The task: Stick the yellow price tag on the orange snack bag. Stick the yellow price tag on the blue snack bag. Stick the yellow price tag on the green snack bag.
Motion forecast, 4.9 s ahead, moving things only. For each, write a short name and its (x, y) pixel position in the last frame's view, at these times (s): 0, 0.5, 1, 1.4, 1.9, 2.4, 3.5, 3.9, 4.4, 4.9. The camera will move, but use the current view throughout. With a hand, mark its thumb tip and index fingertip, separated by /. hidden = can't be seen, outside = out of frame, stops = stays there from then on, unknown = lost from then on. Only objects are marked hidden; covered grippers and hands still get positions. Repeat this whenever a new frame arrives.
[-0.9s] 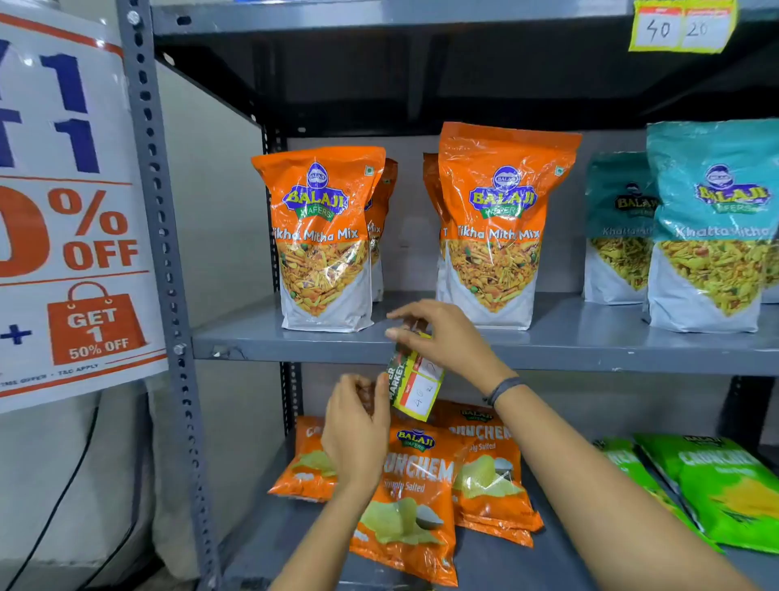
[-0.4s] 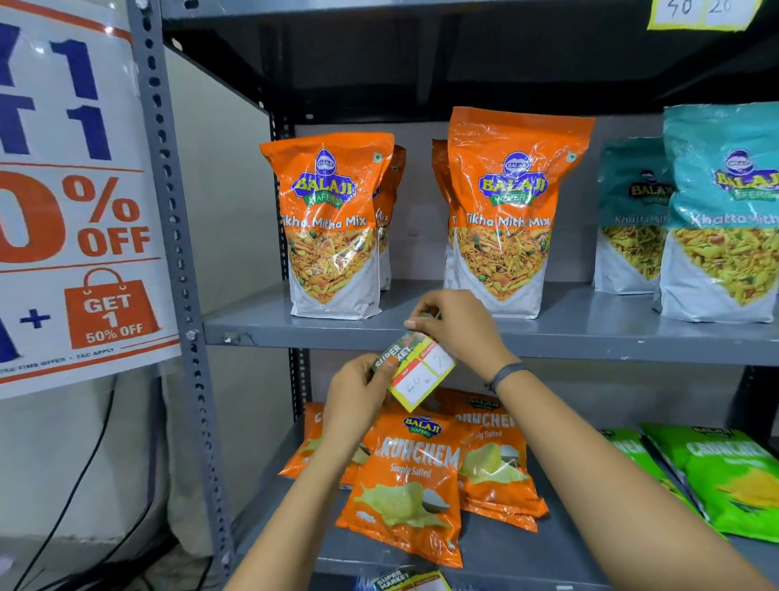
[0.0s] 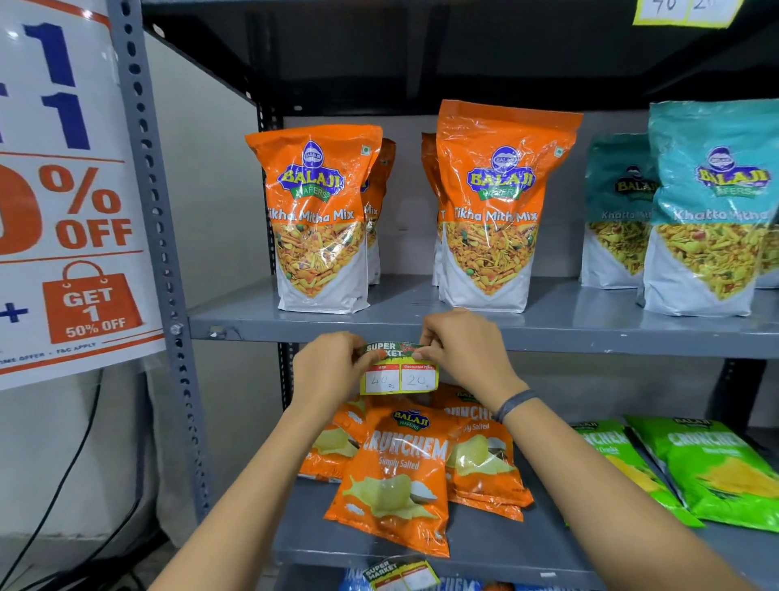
yellow price tag: (399, 369) (403, 350) (393, 351) stops
left hand: (385, 342)/(360, 357) (402, 318)/(364, 344) (509, 324)/(485, 316) outside outside outside (762, 541)/(736, 547) (750, 577)/(717, 565) (736, 584)/(708, 587) outside
right hand: (409, 350)/(427, 346) (415, 327)/(428, 326) (556, 321)/(558, 314) outside outside outside outside outside outside outside

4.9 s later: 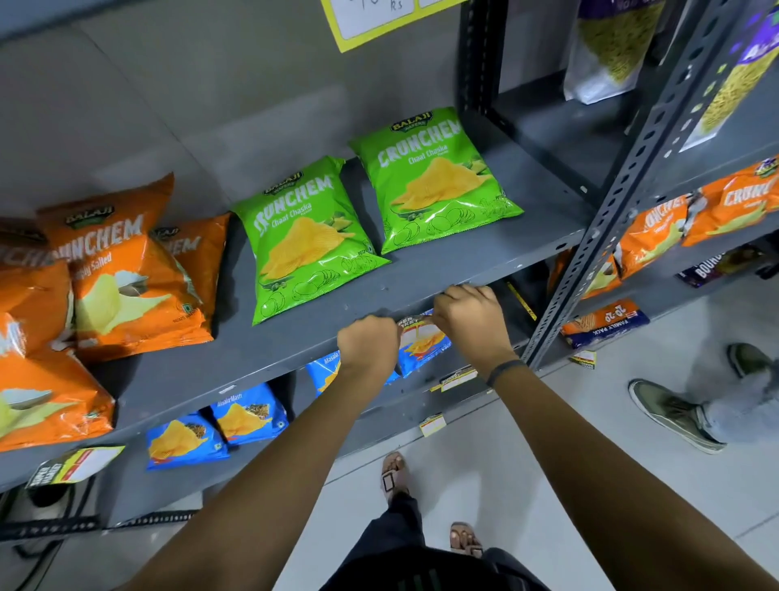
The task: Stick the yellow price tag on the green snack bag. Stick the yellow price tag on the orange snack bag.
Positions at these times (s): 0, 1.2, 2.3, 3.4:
yellow price tag: (77, 465) (77, 465) (73, 491) (71, 468)
left hand: (377, 335)/(377, 334) (84, 430)/(86, 451) (21, 494)/(7, 518) (37, 472)/(10, 497)
right hand: (433, 329)/(449, 327) (196, 421)/(198, 416) (88, 479)/(81, 484) (79, 448)/(84, 456)

